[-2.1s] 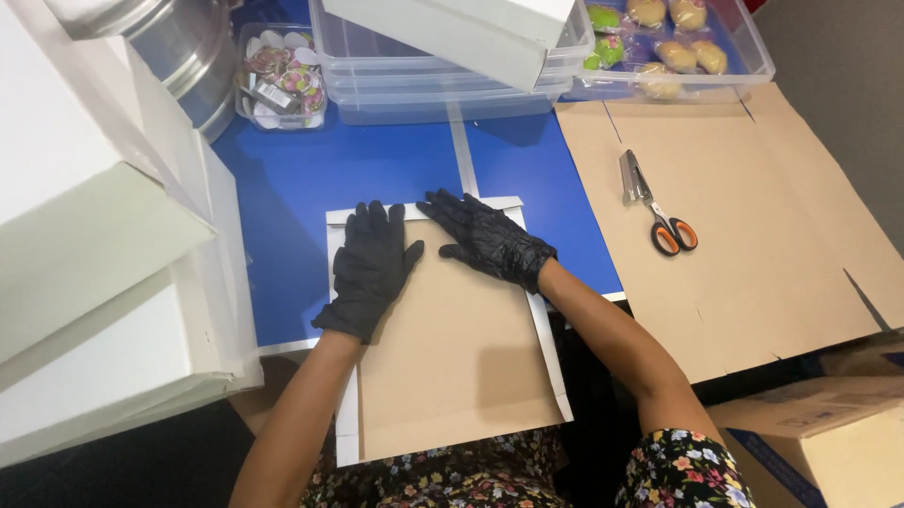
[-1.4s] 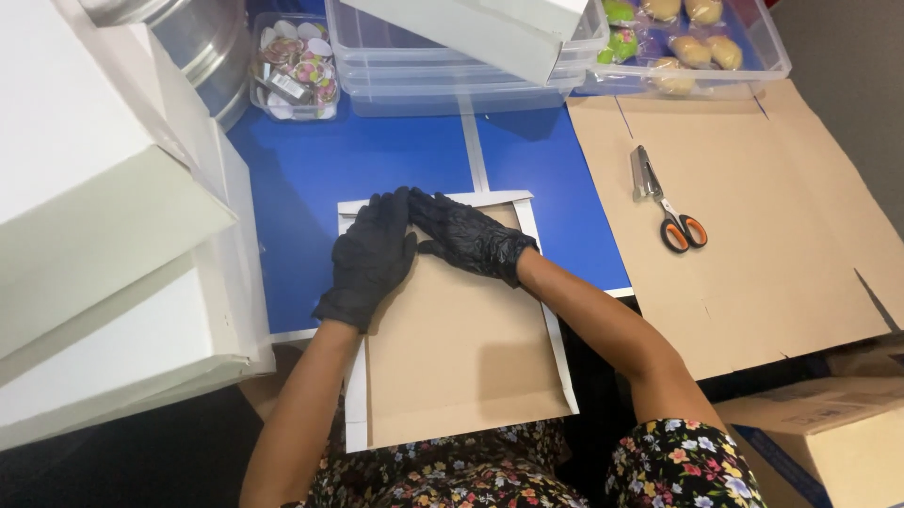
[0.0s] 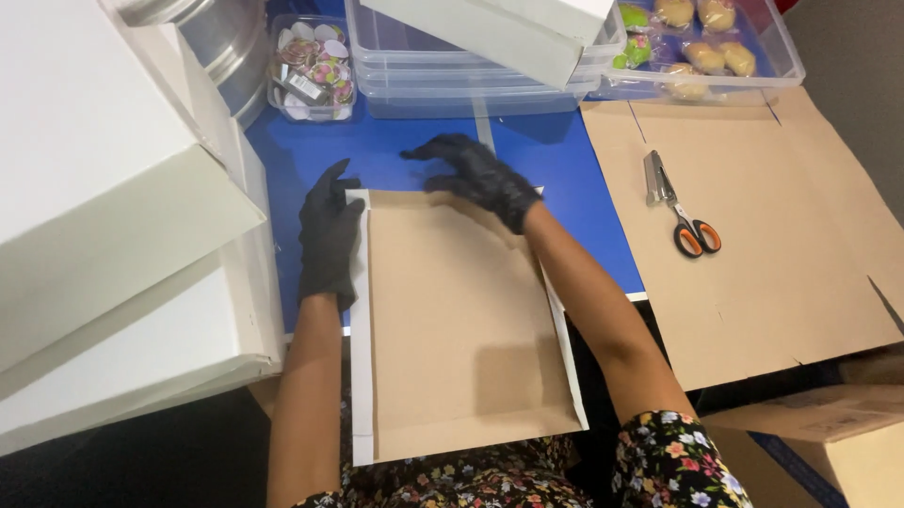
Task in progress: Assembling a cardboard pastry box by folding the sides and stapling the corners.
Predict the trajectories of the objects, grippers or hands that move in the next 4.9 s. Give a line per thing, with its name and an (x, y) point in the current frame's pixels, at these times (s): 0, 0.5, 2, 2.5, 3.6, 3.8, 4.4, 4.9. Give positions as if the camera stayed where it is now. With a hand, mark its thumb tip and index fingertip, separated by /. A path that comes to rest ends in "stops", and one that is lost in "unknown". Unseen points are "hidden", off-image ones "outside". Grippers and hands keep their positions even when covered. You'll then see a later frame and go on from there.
shallow brown and white cardboard box: (460, 317) (448, 292) (448, 268) (453, 259) (462, 227) stops
left hand: (364, 199)/(346, 162) (370, 173)/(356, 150) (338, 175)/(328, 135) (339, 182)/(339, 148) (419, 344)/(397, 294) (382, 345)/(380, 310) (383, 318)/(375, 317) (400, 307)/(379, 315)
right hand: (415, 192)/(406, 159) (505, 171)/(505, 159) (529, 154)/(530, 127) (533, 146)/(526, 125) (562, 341)/(554, 307) (550, 334)/(539, 312) (549, 288)/(543, 278) (544, 309)/(538, 300)

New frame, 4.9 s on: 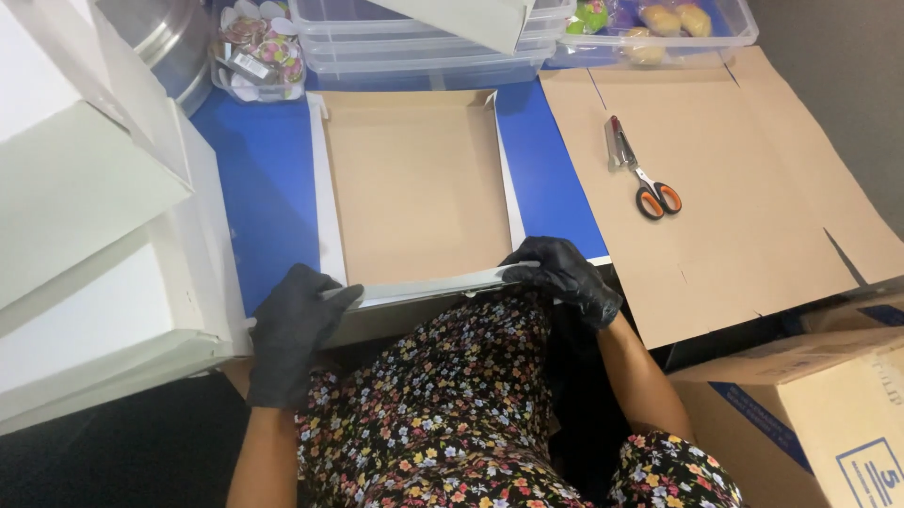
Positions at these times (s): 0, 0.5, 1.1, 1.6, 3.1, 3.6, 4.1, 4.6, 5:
shallow brown and white cardboard box: (417, 193) (416, 193) (416, 187) (412, 185) (434, 241) (438, 243) (456, 268) (461, 298) (469, 299)
left hand: (362, 284)/(342, 294) (381, 288)/(361, 298) (378, 292)/(365, 290) (359, 288)/(354, 291) (339, 145)/(315, 137) (329, 156)/(318, 130) (366, 171)/(358, 132) (384, 185)/(376, 147) (394, 201)/(387, 174)
right hand: (508, 277)/(502, 268) (474, 285)/(481, 281) (504, 274)/(506, 246) (505, 261)/(506, 246) (510, 151)/(497, 123) (506, 133)/(490, 117) (461, 152)/(433, 132) (381, 164)/(383, 152) (396, 163)/(388, 149)

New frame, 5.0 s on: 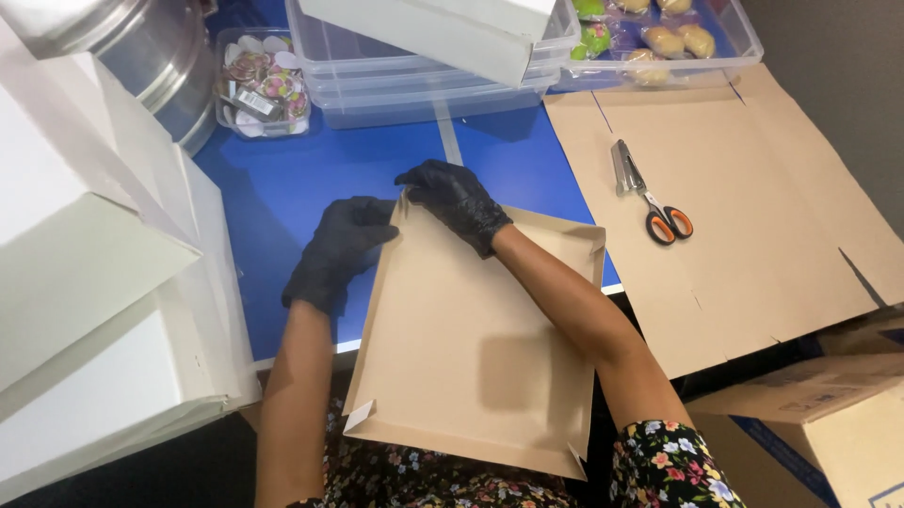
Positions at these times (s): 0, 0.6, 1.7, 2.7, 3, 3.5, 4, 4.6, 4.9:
shallow brown and white cardboard box: (480, 330) (477, 322) (473, 284) (485, 278) (477, 290) (478, 300) stops
small metal stapler: (624, 167) (624, 167) (624, 167) (624, 167) (624, 167) (626, 171) (624, 147) (462, 205) (432, 237)
left hand: (404, 232)/(396, 204) (399, 212)/(403, 193) (363, 192)/(362, 176) (366, 189)/(361, 181) (367, 186)/(355, 171) (372, 188)/(355, 172) stops
right hand: (405, 194)/(397, 180) (428, 179)/(422, 179) (508, 172)/(487, 138) (375, 200)/(365, 177) (371, 202)/(374, 193) (611, 144)/(628, 142) (615, 142)/(605, 142) (472, 194)/(447, 193) (423, 235)/(418, 214)

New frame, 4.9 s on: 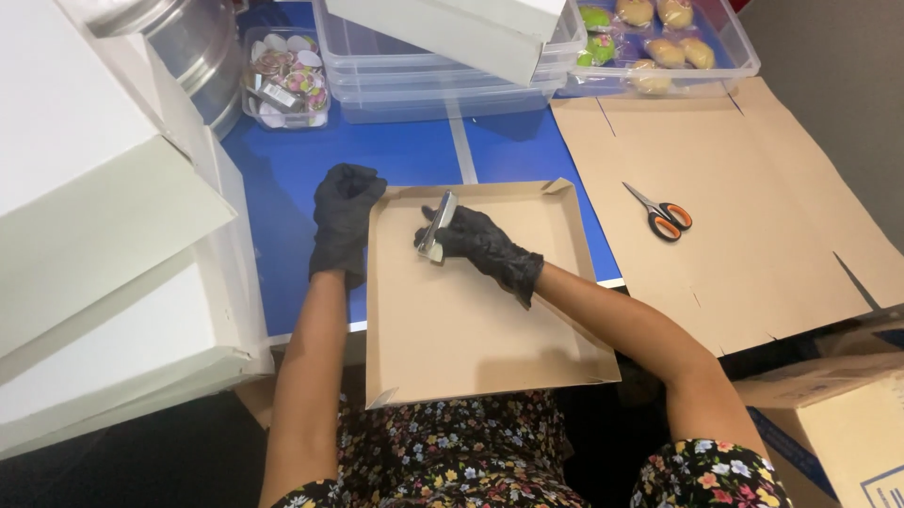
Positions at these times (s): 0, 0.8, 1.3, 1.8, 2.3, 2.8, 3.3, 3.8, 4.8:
small metal stapler: (438, 227) (418, 192) (403, 184) (399, 183) (395, 184) (392, 187) (410, 180) (406, 201) (400, 181)
right hand: (430, 226)/(425, 207) (393, 202)/(400, 185) (382, 202)/(390, 190) (377, 197)/(383, 188) (376, 202)/(380, 188) (377, 203)/(379, 184) (388, 194)/(395, 180) (395, 220)/(397, 205) (382, 201)/(386, 189)

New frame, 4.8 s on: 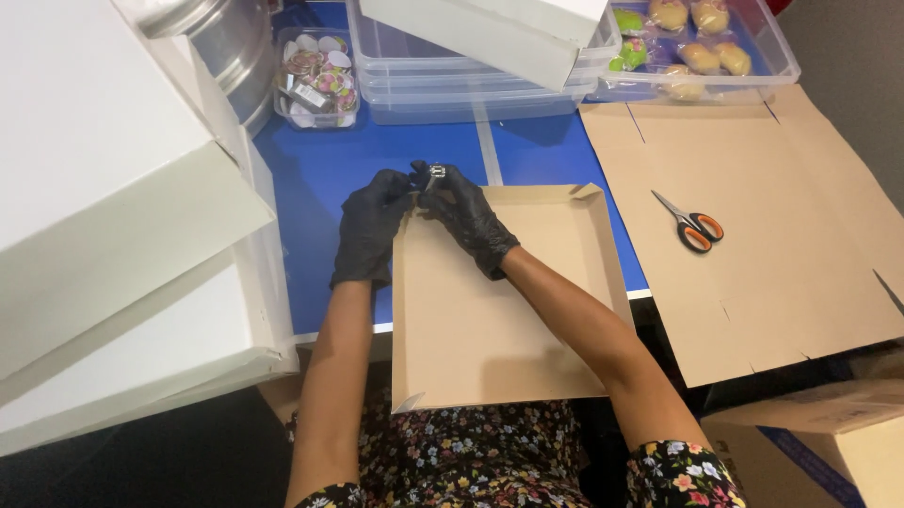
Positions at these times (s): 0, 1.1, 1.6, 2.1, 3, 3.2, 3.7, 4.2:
small metal stapler: (432, 178) (425, 177) (414, 180) (413, 178) (536, 148) (522, 162) stops
left hand: (412, 195)/(409, 179) (417, 206)/(396, 155) (427, 215)/(413, 167) (419, 206)/(403, 180) (420, 206)/(418, 183) (419, 203)/(417, 183) (420, 193)/(421, 175) (416, 202)/(416, 173)
right hand: (413, 198)/(417, 186) (400, 194)/(407, 193) (403, 199)/(403, 174) (404, 196)/(404, 189) (520, 138)/(534, 124) (505, 159)/(517, 142) (498, 162)/(509, 148) (495, 163)/(508, 151)

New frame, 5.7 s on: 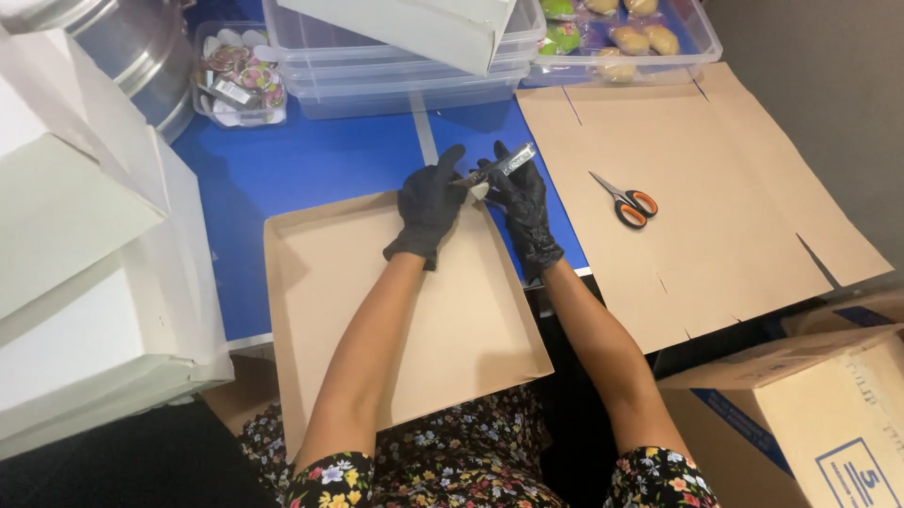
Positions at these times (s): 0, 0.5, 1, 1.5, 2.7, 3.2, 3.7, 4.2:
small metal stapler: (500, 168) (496, 165) (472, 165) (502, 151) (484, 165) (466, 171) stops
left hand: (463, 186)/(462, 146) (447, 193)/(447, 140) (451, 188)/(447, 142) (450, 192)/(452, 158) (443, 199)/(431, 147) (446, 200)/(431, 153) (449, 195)/(420, 144) (458, 191)/(426, 144)
right hand: (484, 170)/(500, 144) (488, 165)/(493, 140) (468, 152)/(470, 142) (499, 135)/(502, 121) (470, 171)/(480, 135) (455, 183)/(454, 166) (450, 186)/(450, 186) (448, 188)/(444, 185)

